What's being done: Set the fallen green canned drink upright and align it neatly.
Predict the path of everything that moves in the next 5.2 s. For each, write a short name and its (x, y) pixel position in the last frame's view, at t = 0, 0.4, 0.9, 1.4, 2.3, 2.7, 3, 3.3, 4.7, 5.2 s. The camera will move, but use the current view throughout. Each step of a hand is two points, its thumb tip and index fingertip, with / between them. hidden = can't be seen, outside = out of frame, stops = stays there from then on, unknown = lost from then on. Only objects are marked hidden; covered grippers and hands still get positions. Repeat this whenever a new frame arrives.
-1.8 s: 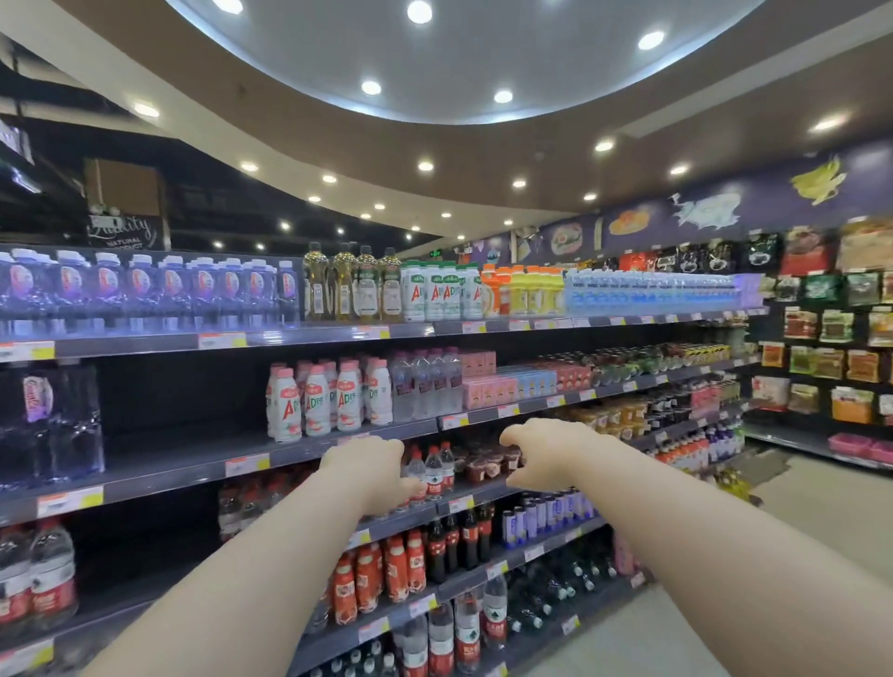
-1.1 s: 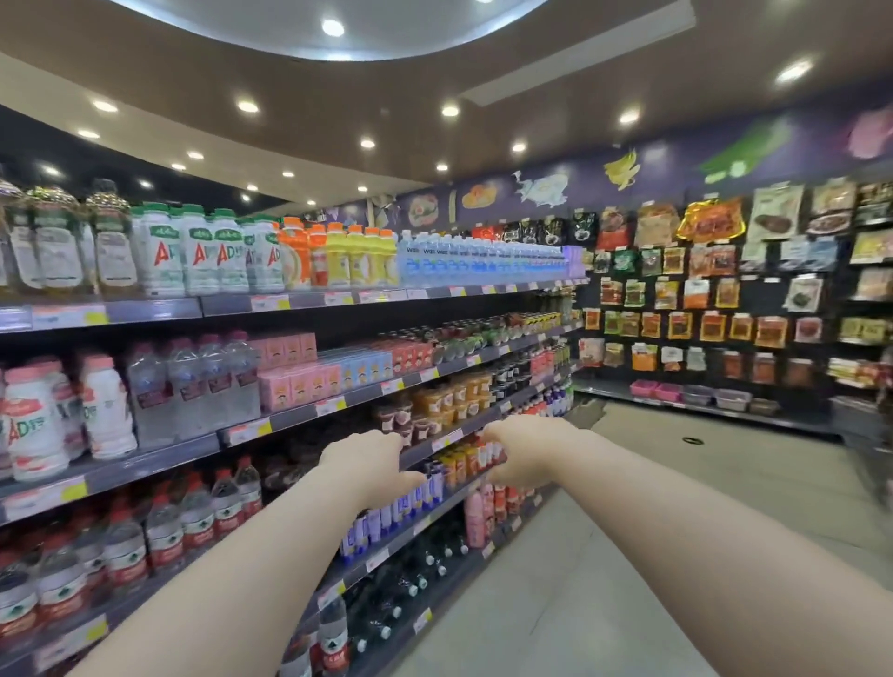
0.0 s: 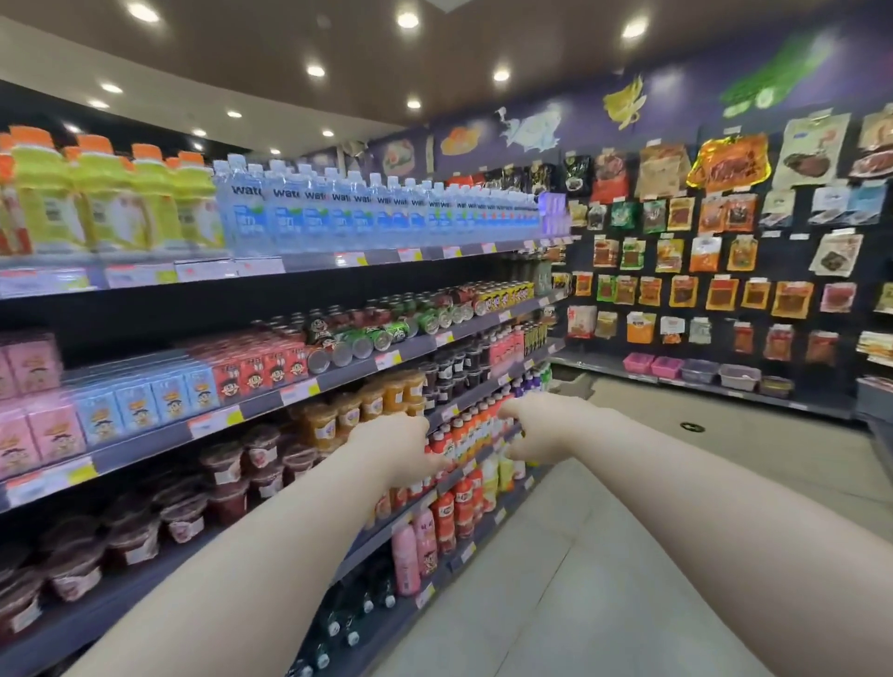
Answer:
left hand: (454, 453)/(425, 422) (484, 396)/(463, 378) (481, 358)/(464, 349) (435, 348)/(415, 345) (325, 332)/(305, 325) (307, 341)/(296, 324) (305, 339)/(295, 323) (309, 339)/(296, 323) (334, 325)/(318, 317) (346, 328)/(337, 317)
right hand: (503, 443)/(494, 404) (521, 393)/(512, 370) (501, 347)/(492, 335) (451, 334)/(437, 326) (336, 325)/(331, 317) (310, 324)/(313, 323) (314, 326)/(308, 313) (317, 337)/(298, 328) (348, 316)/(340, 313) (376, 333)/(351, 322)

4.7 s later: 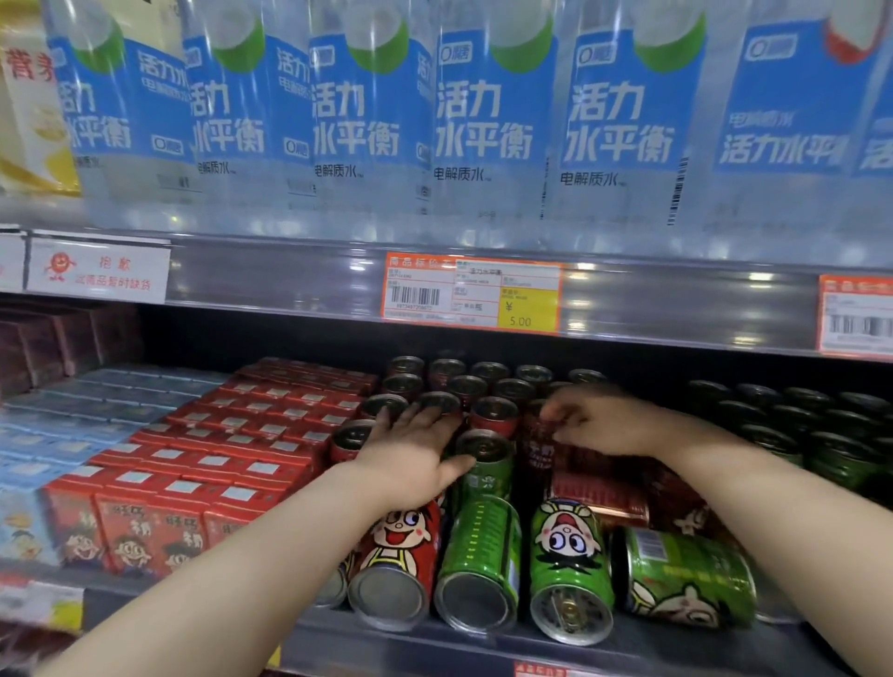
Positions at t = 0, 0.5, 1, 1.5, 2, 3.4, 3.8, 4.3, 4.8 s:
green cartoon milk can: (480, 563) (480, 563) (480, 563) (480, 563) (480, 563) (480, 563) (482, 579) (480, 535) (509, 527)
green cartoon milk can: (569, 569) (569, 569) (569, 569) (569, 569) (569, 569) (560, 621) (498, 593) stops
green cartoon milk can: (684, 576) (684, 576) (684, 576) (671, 588) (681, 555) (661, 535) stops
red cartoon milk can: (597, 498) (579, 486) (549, 465) stops
left hand: (473, 454)/(464, 408) (512, 474)/(518, 423) (519, 476)/(516, 422) (568, 489)/(566, 432) (576, 493)/(567, 433) (451, 612)/(451, 486) (451, 604)/(442, 479) (431, 598)/(434, 476) (384, 585)/(375, 463)
right hand: (546, 436)/(534, 414) (609, 528)/(566, 445) (574, 448)/(566, 420) (708, 652)/(639, 530) (665, 583)/(624, 467) (440, 556)/(471, 474) (418, 538)/(469, 472) (465, 552)/(476, 457) (364, 486)/(412, 467)

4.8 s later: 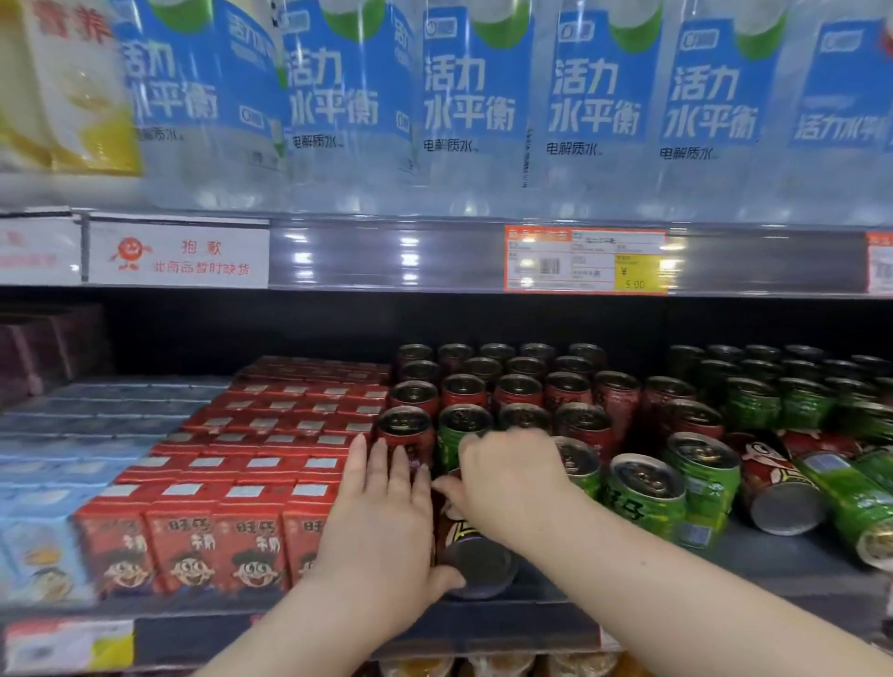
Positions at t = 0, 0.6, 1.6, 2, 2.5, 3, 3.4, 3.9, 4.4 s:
red cartoon milk can: (474, 544) (480, 495) (503, 486) stops
red cartoon milk can: (400, 518) (422, 536) (424, 496) (392, 509) stops
red cartoon milk can: (774, 484) (774, 484) (774, 484) (774, 484) (774, 484) (780, 475) (809, 494) (807, 511) hidden
green cartoon milk can: (851, 503) (851, 503) (851, 503) (851, 503) (851, 503) (851, 503) (856, 516) (835, 489) (842, 513)
left hand: (468, 558)/(432, 444) (446, 585)/(439, 453) (428, 531)/(430, 423) (542, 488)/(524, 392) (815, 493)/(760, 411) (852, 487)/(760, 416) (827, 491)/(797, 412) (813, 497)/(802, 420) outside/(852, 429)
right hand: (432, 467)/(468, 444) (477, 531)/(498, 452) (396, 530)/(419, 470) (504, 451)/(499, 431) (766, 437)/(760, 431) (758, 467)/(718, 397) (875, 527)/(803, 441) (849, 457)/(819, 454) (844, 455)/(814, 421)

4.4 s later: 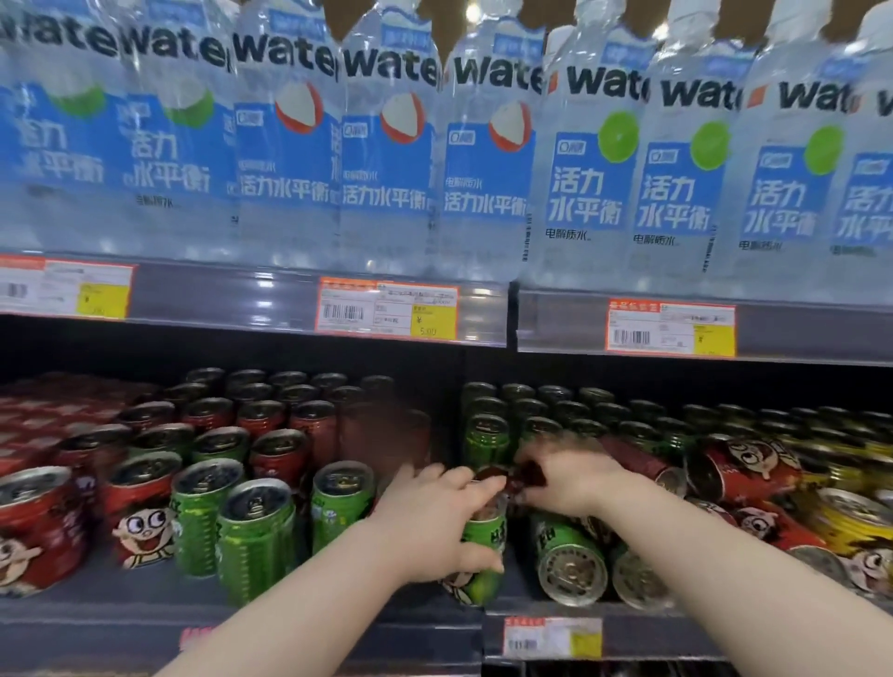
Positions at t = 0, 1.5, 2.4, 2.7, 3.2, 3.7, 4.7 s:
green cartoon milk can: (477, 547) (479, 537) (484, 567) (469, 513) stops
green cartoon milk can: (567, 558) (545, 550) (543, 517) (559, 527) hidden hidden (533, 492)
green cartoon milk can: (642, 572) (642, 572) (642, 572) (617, 540) (613, 538) (607, 540) (607, 571)
red cartoon milk can: (700, 544) (700, 544) (700, 544) (700, 544) (701, 564) (679, 529) (666, 542)
red cartoon milk can: (744, 468) (744, 468) (744, 468) (744, 468) (744, 468) (744, 468) (719, 533)
red cartoon milk can: (519, 479) (498, 455) stops
left hand: (502, 556)/(508, 465) (505, 562)/(497, 459) (556, 516)/(542, 448) (588, 552)/(601, 461) (635, 548)/(607, 464) (628, 554)/(605, 456) (679, 541)/(657, 471)
right hand: (512, 490)/(514, 457) (547, 583)/(508, 493) (649, 593)/(592, 494) (601, 550)/(585, 485) (641, 501)/(620, 468) (671, 568)/(652, 470) (729, 560)/(675, 465)

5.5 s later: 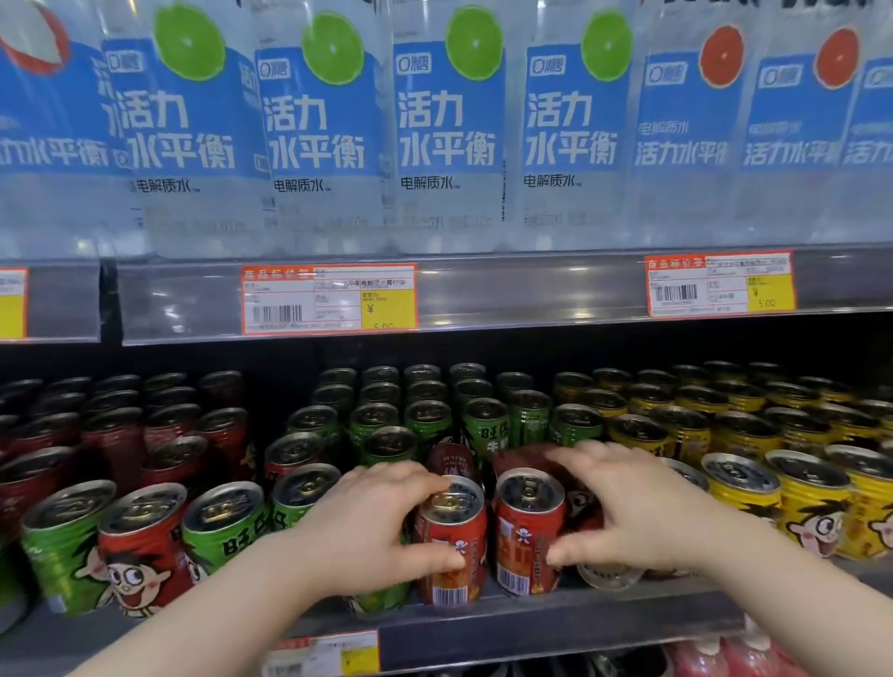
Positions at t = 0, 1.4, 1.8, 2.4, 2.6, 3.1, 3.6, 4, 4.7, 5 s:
red cartoon milk can: (452, 459) (452, 459) (452, 459) (452, 459) (452, 459) (454, 465) (455, 475) (469, 448) (466, 461) hidden
red cartoon milk can: (530, 461) (530, 461) (513, 455) (519, 449) (520, 446) (534, 451) (547, 456) (558, 460) (558, 460) hidden
left hand: (471, 561)/(461, 471) (502, 550)/(509, 460) (499, 550)/(510, 460) (496, 545)/(507, 461) (503, 554)/(503, 463) (427, 468)/(408, 447) (421, 471)/(413, 464) (420, 471)/(414, 466) (421, 469)/(417, 462) (433, 466)/(420, 449)
right hand: (539, 559)/(535, 440) (569, 455)/(557, 459) (525, 483)/(484, 443) (531, 470)/(494, 405) (518, 470)/(484, 419) (470, 476)/(421, 456) (448, 465)/(405, 454) (489, 469)/(436, 416) (471, 492)/(417, 448) (444, 538)/(407, 452)

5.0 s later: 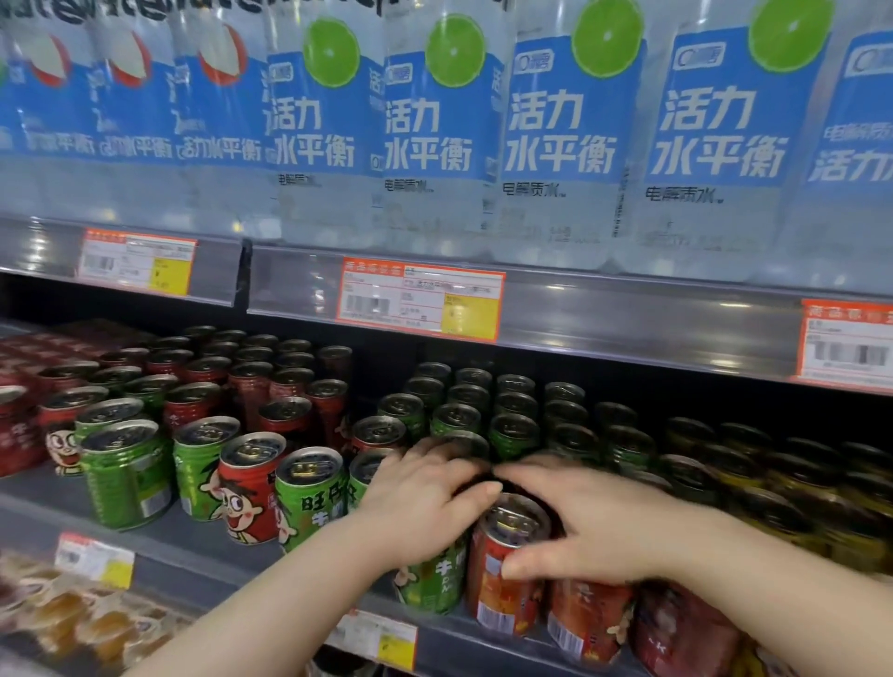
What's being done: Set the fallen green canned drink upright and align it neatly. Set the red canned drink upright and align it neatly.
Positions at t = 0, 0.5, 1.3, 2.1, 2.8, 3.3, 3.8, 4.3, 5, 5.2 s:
green cartoon milk can: (127, 472) (127, 472) (127, 472) (132, 464) (108, 419) (271, 410) (335, 434) (356, 443) (525, 498) (538, 511)
green cartoon milk can: (205, 465) (205, 465) (205, 465) (197, 464) (178, 403) (484, 429) (487, 429) (519, 440) hidden hidden
red cartoon milk can: (508, 564) (480, 566) hidden (497, 559) stops
red cartoon milk can: (592, 611) (592, 611) (592, 611) (592, 611) (592, 611) (592, 611) (592, 611) (592, 611) (662, 541) (718, 566)
left hand: (500, 484)/(493, 462) (473, 512)/(482, 476) (213, 487)/(204, 439) (156, 483)/(117, 413) (128, 446)/(138, 388) (302, 440)/(262, 358) (364, 460)/(334, 377) (383, 471)/(358, 382) (541, 549)/(533, 412) (560, 557)/(532, 435)
right hand: (493, 564)/(476, 463) (476, 582)/(465, 475) (242, 512)/(253, 437) (161, 485)/(242, 409) (142, 403)/(228, 364) (446, 415)/(521, 381) (446, 429)/(500, 376) (454, 488)/(503, 446) (599, 543)/(650, 415) (657, 571)/(710, 437)

